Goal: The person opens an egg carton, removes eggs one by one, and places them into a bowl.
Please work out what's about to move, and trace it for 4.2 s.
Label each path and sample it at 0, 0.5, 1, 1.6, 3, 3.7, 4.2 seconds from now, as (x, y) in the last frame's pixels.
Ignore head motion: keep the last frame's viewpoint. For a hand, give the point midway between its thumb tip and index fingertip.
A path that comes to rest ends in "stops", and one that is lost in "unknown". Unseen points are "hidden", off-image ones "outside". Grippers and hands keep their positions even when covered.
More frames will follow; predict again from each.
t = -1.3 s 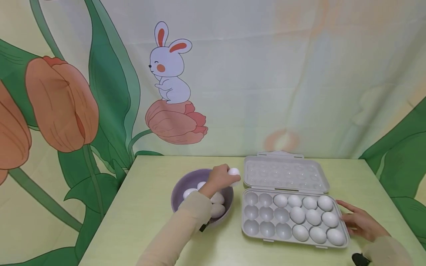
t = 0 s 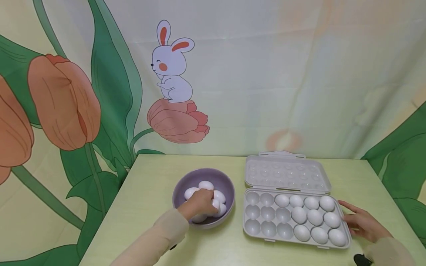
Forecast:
white egg: (215, 205) (215, 210) (215, 212) (215, 213) hidden (212, 214) (212, 214)
left hand: (209, 199) (208, 202) (207, 205) (207, 206) (225, 191) (268, 191) (270, 193)

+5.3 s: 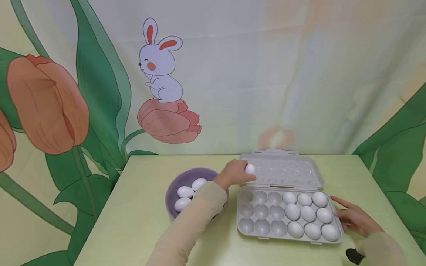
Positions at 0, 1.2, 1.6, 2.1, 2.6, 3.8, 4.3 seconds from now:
white egg: (250, 170) (191, 199) (189, 203) (187, 204) (187, 205) (186, 209) (184, 211)
left hand: (240, 171) (186, 195) (184, 197) (183, 199) (181, 202) (185, 200) (234, 191)

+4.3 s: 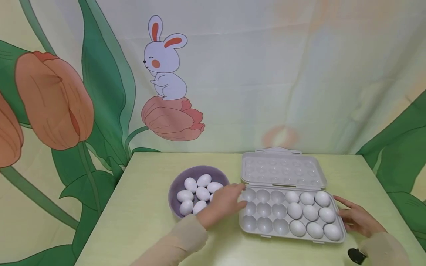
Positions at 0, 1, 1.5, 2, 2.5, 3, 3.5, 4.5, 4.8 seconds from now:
white egg: (298, 228) (298, 228) (301, 226) (301, 225) (301, 213) (274, 178) (224, 171) (196, 188) (196, 189)
left hand: (237, 189) (286, 220) (287, 217) (288, 217) (287, 202) (264, 170) (221, 166) (193, 183) (192, 185)

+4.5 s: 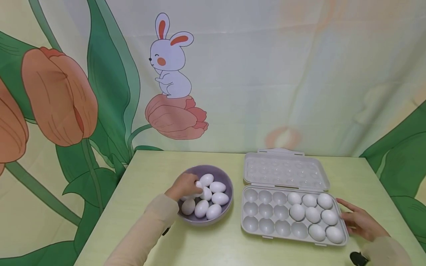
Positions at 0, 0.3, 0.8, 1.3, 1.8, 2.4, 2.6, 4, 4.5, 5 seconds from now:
white egg: (198, 187) (198, 189) (198, 189) (197, 192) (198, 194) (200, 197) stops
white egg: (297, 212) (297, 212) (297, 212) (297, 212) (297, 212) (297, 212) (297, 212) (299, 211) (299, 211) (295, 192)
left hand: (196, 182) (194, 184) (195, 185) (196, 187) (195, 188) (197, 192) (197, 193) (285, 203) (284, 203) (281, 187)

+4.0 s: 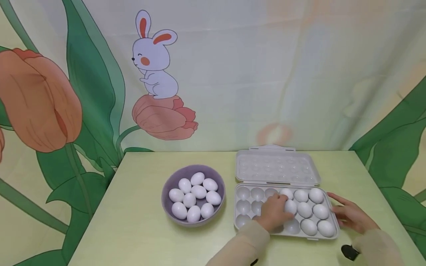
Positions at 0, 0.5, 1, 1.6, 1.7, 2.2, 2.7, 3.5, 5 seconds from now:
white egg: (290, 208) (291, 207) (285, 188) (229, 175) (223, 177) (203, 189) (203, 194) (203, 197) (204, 198)
left hand: (277, 199) (276, 200) (272, 184) (222, 172) (217, 173) (197, 184) (197, 187) (198, 190) (197, 192)

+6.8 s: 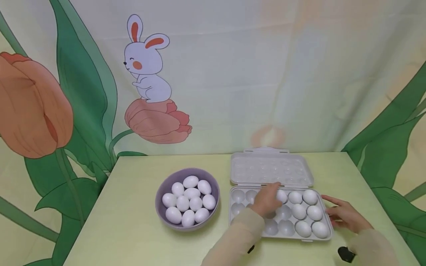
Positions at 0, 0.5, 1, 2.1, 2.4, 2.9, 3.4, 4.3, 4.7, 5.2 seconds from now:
white egg: (282, 197) (283, 197) (282, 196) (201, 173) (191, 178) (189, 182) (190, 182) (185, 184) stops
left hand: (269, 187) (270, 188) (269, 191) (198, 170) (187, 175) (185, 179) (186, 180) (224, 167) (266, 195) (284, 213)

